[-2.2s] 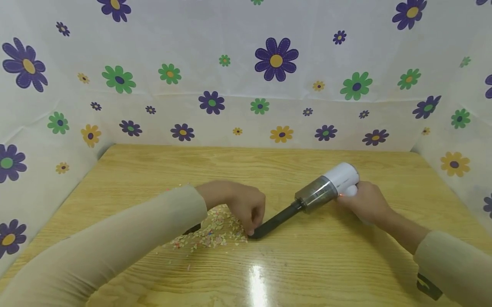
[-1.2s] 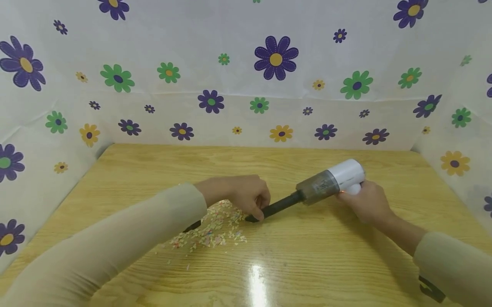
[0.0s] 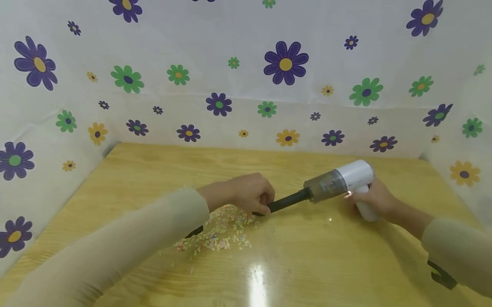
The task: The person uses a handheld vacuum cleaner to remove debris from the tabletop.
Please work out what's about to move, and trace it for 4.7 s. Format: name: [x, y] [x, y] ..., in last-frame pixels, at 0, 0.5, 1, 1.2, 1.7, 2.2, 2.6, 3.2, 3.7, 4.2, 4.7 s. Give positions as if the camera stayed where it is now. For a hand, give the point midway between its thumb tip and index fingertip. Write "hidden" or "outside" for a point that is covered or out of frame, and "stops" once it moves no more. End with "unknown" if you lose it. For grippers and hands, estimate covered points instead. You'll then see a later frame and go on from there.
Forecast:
white handheld vacuum cleaner with black nozzle: [325, 186] [328, 183] [328, 184] [327, 179] [324, 172] [317, 171] [314, 171] [307, 168] [297, 165] [288, 162] [278, 161]
left hand: [261, 208] [261, 201] [261, 202] [262, 197] [261, 188] [258, 187] [255, 186] [249, 184] [240, 181] [233, 179] [225, 179]
right hand: [335, 191] [334, 192] [335, 192] [335, 187] [331, 180] [327, 177] [324, 175] [317, 173] [308, 171] [299, 169] [290, 166]

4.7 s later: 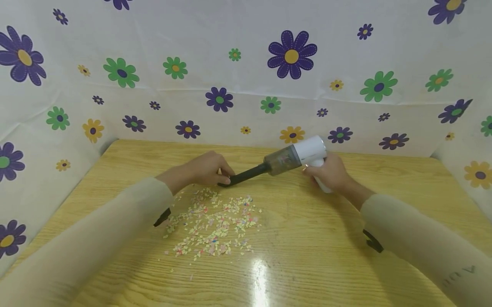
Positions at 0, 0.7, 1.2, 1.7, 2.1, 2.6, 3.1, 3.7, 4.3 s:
white handheld vacuum cleaner with black nozzle: [282, 159] [267, 159] [256, 159] [240, 159] [230, 160] [230, 163] [245, 162] [255, 161] [266, 163]
left hand: [226, 179] [212, 180] [202, 178] [187, 179] [178, 183] [178, 188] [191, 186] [200, 186] [210, 186]
right hand: [295, 164] [280, 164] [270, 162] [255, 163] [248, 165] [247, 165] [260, 165] [268, 165] [278, 165]

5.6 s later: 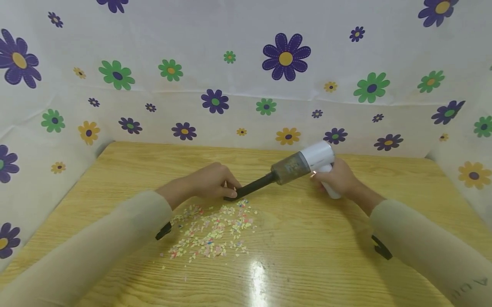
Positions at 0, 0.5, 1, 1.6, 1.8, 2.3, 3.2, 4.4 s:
white handheld vacuum cleaner with black nozzle: [291, 168] [299, 168] [309, 171] [320, 178] [320, 178] [315, 178] [299, 176] [282, 175]
left hand: [232, 191] [239, 190] [248, 192] [256, 199] [256, 199] [253, 198] [238, 198] [223, 198]
right hand: [301, 172] [308, 171] [318, 173] [329, 181] [328, 182] [325, 181] [310, 178] [294, 176]

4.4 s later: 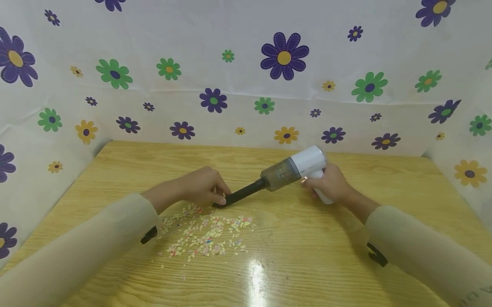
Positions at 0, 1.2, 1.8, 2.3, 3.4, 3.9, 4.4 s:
white handheld vacuum cleaner with black nozzle: [281, 174] [249, 172] [232, 171] [224, 174] [215, 182] [233, 179] [244, 177]
left hand: [222, 197] [194, 196] [178, 198] [171, 203] [160, 217] [178, 212] [189, 210]
right hand: [292, 175] [264, 173] [249, 173] [243, 175] [235, 181] [251, 178] [261, 177]

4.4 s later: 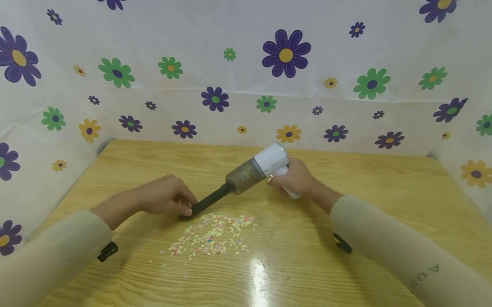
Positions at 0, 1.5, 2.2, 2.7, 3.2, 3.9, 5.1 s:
white handheld vacuum cleaner with black nozzle: [245, 176] [280, 178] [293, 181] [296, 181] [312, 184] [325, 191] [309, 197]
left hand: [190, 208] [220, 208] [230, 210] [234, 210] [248, 208] [257, 218] [243, 225]
right hand: [262, 176] [294, 178] [303, 181] [306, 183] [322, 187] [335, 194] [320, 198]

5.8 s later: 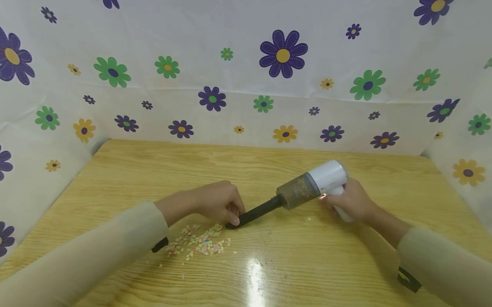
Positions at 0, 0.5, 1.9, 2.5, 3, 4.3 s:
white handheld vacuum cleaner with black nozzle: [298, 190] [283, 188] [250, 185] [237, 190] [233, 193] [236, 197]
left hand: [234, 217] [222, 217] [192, 217] [178, 228] [173, 235] [173, 239]
right hand: [310, 192] [298, 191] [267, 185] [256, 188] stops

